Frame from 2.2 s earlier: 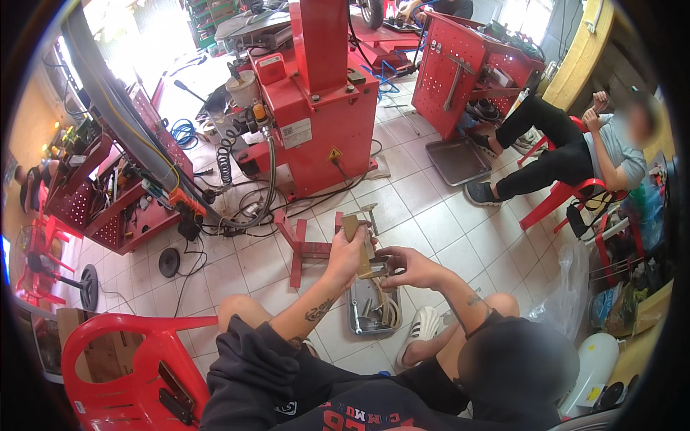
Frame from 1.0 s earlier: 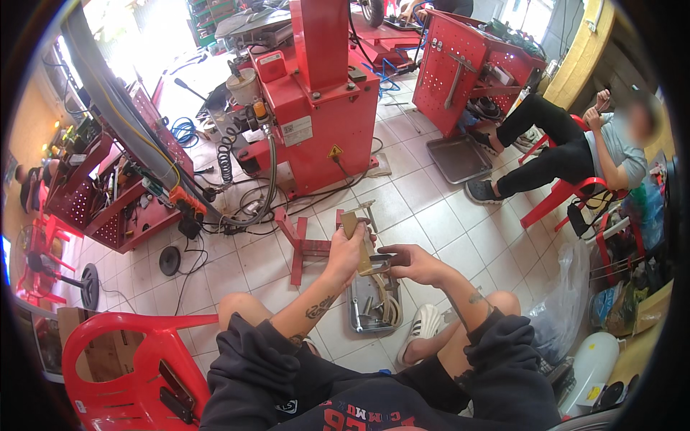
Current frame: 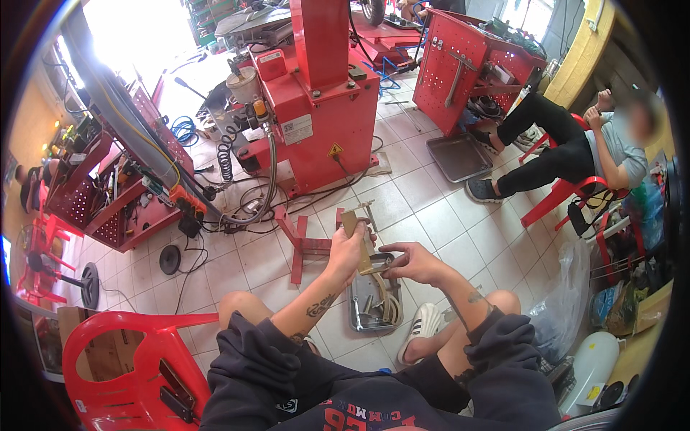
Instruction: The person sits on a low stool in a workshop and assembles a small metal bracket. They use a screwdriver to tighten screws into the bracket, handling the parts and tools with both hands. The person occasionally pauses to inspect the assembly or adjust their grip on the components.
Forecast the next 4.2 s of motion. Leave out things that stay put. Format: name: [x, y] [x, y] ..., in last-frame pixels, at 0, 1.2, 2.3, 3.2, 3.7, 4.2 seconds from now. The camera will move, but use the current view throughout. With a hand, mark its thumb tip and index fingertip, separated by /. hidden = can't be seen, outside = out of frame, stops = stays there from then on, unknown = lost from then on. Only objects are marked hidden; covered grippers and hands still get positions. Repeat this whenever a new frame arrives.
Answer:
brass-coloured metal bracket assembly: [361, 241] [359, 243] [356, 239] [353, 243] [350, 250] [345, 247]
small metal nut: hidden hidden hidden hidden [386, 291] [402, 242]
left hand: [362, 221]/[366, 224] [357, 221]/[362, 225] [351, 208]/[357, 212] [350, 214]/[356, 218] [352, 222]/[354, 227] [352, 222]/[355, 227]
right hand: [384, 278]/[381, 252] [383, 273]/[379, 270] [383, 263]/[385, 260] [382, 270]/[391, 266] [385, 297]/[387, 294] [393, 247]/[397, 246]

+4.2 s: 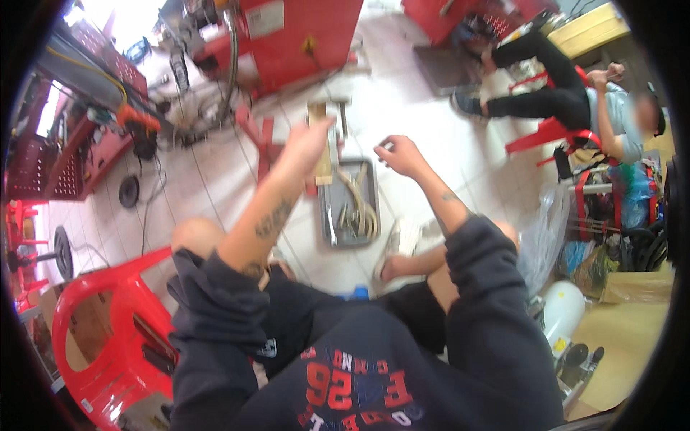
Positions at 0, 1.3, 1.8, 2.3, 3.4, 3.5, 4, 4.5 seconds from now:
brass-coloured metal bracket assembly: [322, 149] [327, 142] [338, 138] [335, 142] [353, 135] [356, 135] [364, 128] [341, 150]
small metal nut: [386, 145] hidden hidden hidden hidden hidden hidden [351, 158]
left hand: [332, 118]/[335, 124] [334, 119]/[332, 128] [346, 114]/[347, 121] [342, 116]/[340, 123] [368, 127]/[362, 117] [368, 140]/[367, 123] [358, 107]/[341, 122] [346, 112]/[335, 126]
right hand: [376, 150]/[380, 150] [437, 245]/[430, 249] [439, 250]/[432, 253] [436, 253]/[428, 255] [410, 128]/[392, 115] [386, 144]/[369, 129] [379, 151]/[376, 141] [346, 169]/[352, 167]

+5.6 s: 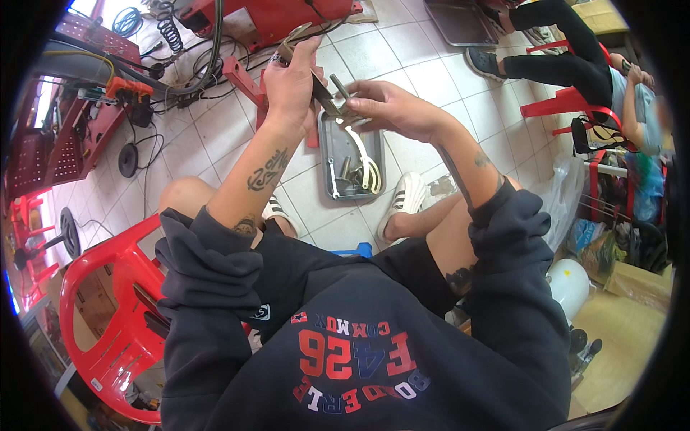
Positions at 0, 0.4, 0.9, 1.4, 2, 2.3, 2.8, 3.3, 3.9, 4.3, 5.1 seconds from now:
brass-coloured metal bracket assembly: [319, 92] [328, 107] [327, 102] [316, 93] [320, 90] [318, 93] [329, 102] [334, 109] [340, 103] [337, 106] [314, 87]
left hand: [313, 38]/[305, 60] [324, 46]/[319, 61] [316, 39]/[313, 53] [301, 30]/[294, 41] [309, 34]/[297, 46] [304, 35]/[298, 43] [322, 43]/[316, 49] [335, 47]/[332, 59] [346, 55]/[332, 70] [340, 58]/[331, 69] [289, 32]/[285, 55]
right hand: [345, 107]/[338, 104] [343, 146]/[324, 108] [335, 128]/[325, 86] [356, 106]/[365, 61] [419, 42]/[402, 93] [392, 56]/[388, 112] [356, 94]/[339, 85] [356, 111]/[347, 113] [354, 111]/[351, 107] [352, 124]/[352, 100] [381, 67]/[372, 74]

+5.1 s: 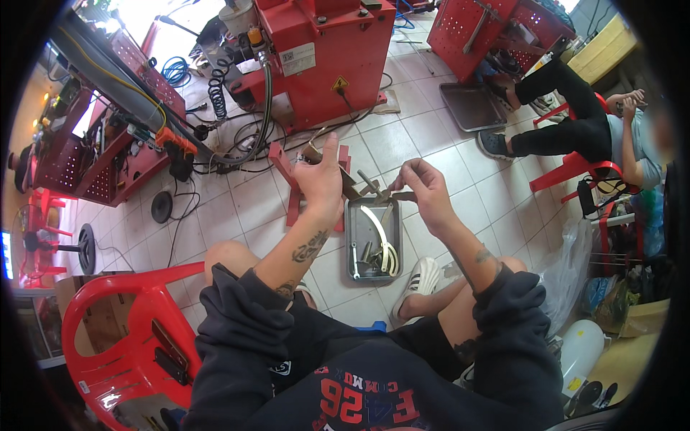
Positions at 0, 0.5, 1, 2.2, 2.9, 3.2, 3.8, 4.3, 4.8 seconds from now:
brass-coloured metal bracket assembly: [348, 184] [353, 190] [351, 192] [353, 186] [359, 186] [364, 181] [359, 186] [351, 196] [357, 195]
left hand: [331, 135]/[327, 154] [340, 139]/[337, 156] [343, 143]/[336, 161] [345, 139]/[338, 158] [344, 139]/[337, 159] [347, 135]/[342, 150] [353, 144]/[345, 159] [343, 147]/[339, 162] [352, 149]/[346, 165]
right hand: [401, 170]/[395, 175] [386, 196]/[375, 202] [384, 200]/[377, 206] [414, 163]/[402, 176] [399, 177]/[387, 198] [405, 169]/[397, 190] [403, 189]/[391, 196] [393, 182]/[387, 193] [390, 199]/[391, 197]

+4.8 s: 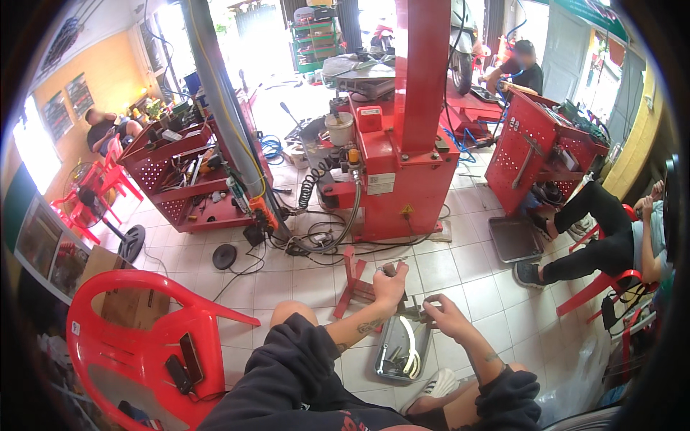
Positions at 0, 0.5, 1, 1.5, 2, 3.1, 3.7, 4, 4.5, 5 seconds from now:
right hand: [426, 304]/[427, 305] [417, 311]/[412, 320] [425, 299]/[425, 306] [417, 312]/[413, 307] [418, 316]/[410, 317] [415, 321]/[413, 322] stops

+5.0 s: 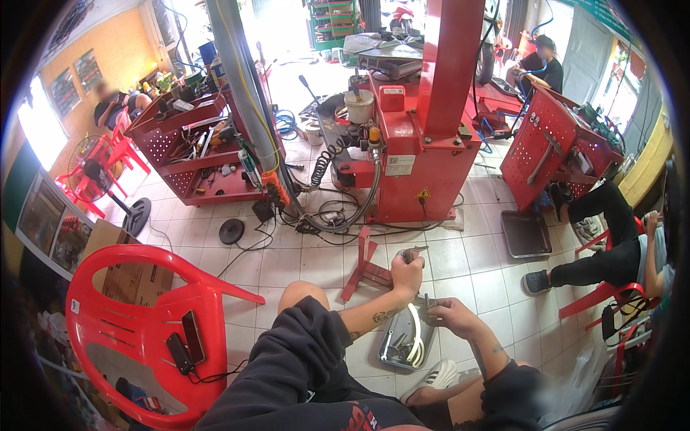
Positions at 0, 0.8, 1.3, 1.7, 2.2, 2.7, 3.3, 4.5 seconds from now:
left hand: [420, 260]/[417, 261] [420, 260]/[416, 262] [419, 259]/[416, 261] [419, 259]/[417, 260] [415, 257]/[412, 263] [416, 260]/[412, 263] [405, 251]/[409, 260] [406, 249]/[411, 260]

